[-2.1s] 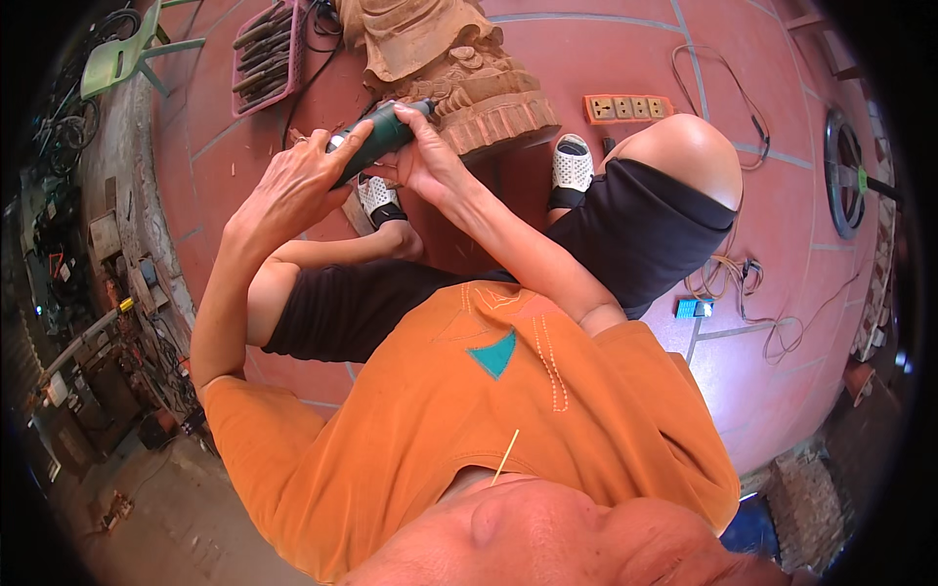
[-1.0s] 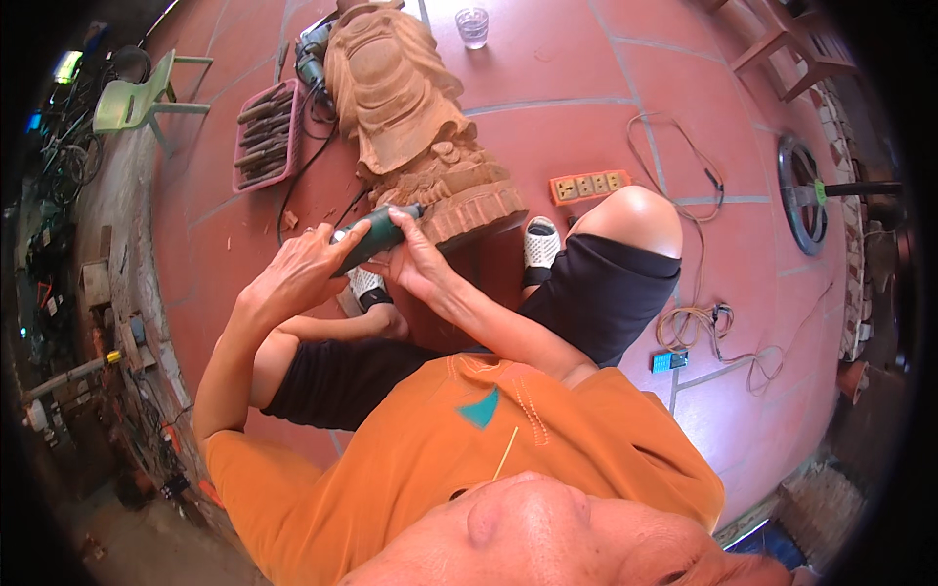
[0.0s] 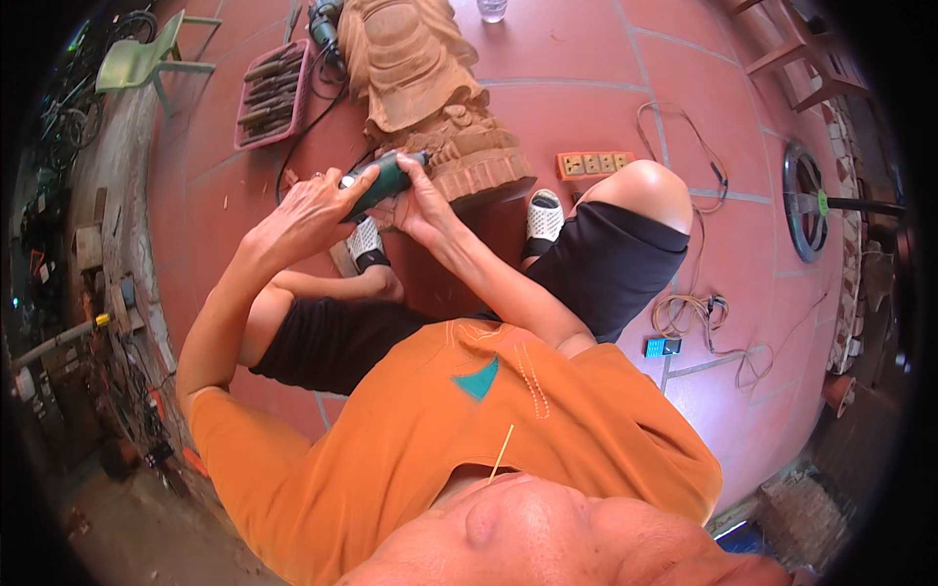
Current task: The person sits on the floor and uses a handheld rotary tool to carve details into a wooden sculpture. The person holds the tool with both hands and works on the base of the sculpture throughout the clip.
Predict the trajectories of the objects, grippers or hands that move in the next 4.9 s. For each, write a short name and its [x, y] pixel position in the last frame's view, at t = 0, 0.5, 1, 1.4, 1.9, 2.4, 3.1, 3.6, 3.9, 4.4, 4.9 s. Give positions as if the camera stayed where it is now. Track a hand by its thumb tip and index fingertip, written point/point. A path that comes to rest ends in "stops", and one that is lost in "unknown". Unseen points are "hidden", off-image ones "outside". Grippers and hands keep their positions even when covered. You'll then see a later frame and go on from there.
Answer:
left hand: [343, 221]/[375, 166] [341, 228]/[378, 171] [330, 236]/[366, 176] [332, 235]/[368, 176] [332, 228]/[369, 172] [330, 225]/[366, 169] [333, 218]/[368, 161] [335, 225]/[370, 171] [335, 233]/[373, 174] [331, 225]/[371, 169] [331, 223]/[366, 166]

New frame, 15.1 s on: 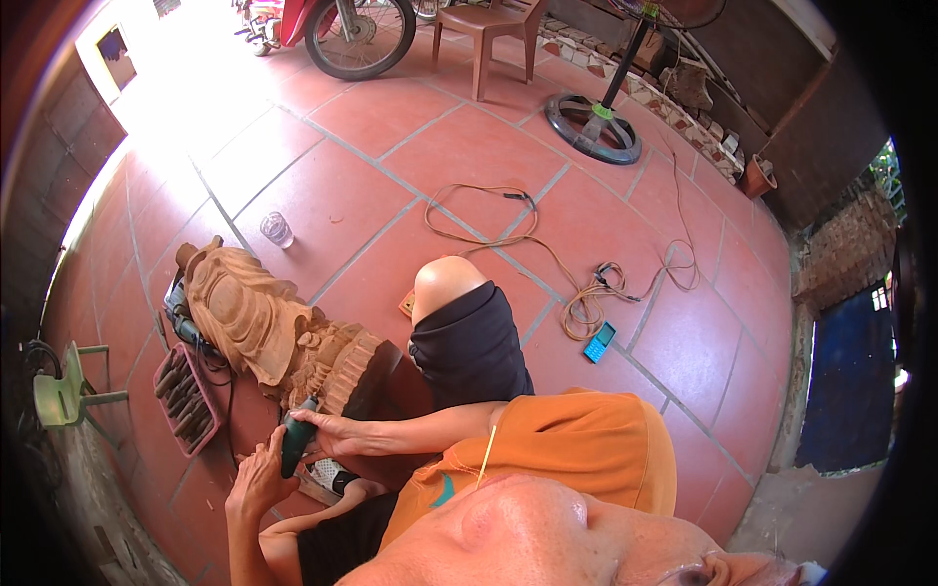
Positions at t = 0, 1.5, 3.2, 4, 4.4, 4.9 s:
left hand: [294, 484]/[278, 427] [290, 490]/[281, 433] [277, 483]/[273, 424] [278, 472]/[275, 418] [284, 476]/[278, 422] [289, 482]/[283, 429]

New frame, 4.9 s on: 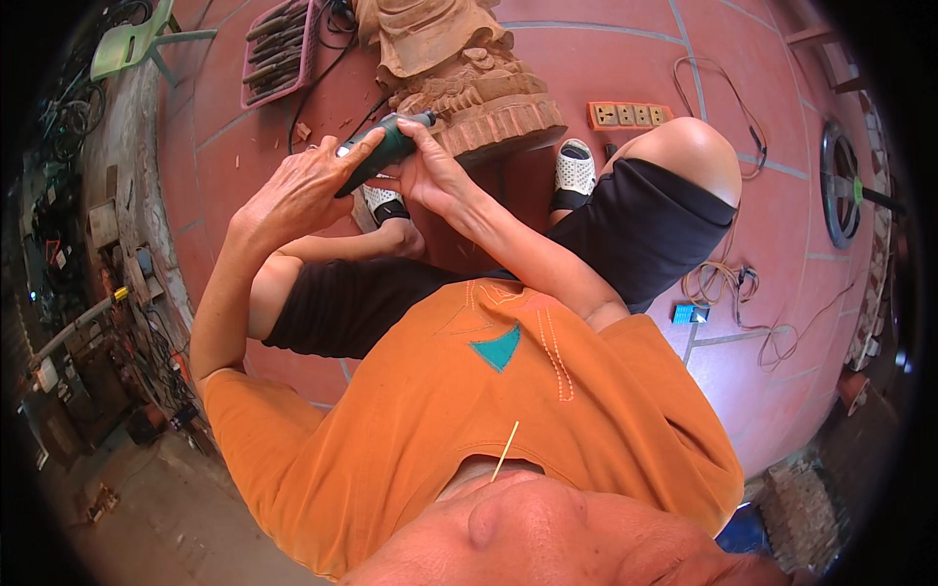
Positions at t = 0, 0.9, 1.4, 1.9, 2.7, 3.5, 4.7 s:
left hand: [339, 191]/[379, 127] [337, 190]/[375, 126] [334, 180]/[375, 117] [336, 180]/[382, 114] [336, 198]/[382, 131] [327, 202]/[371, 133] [320, 193]/[364, 125]

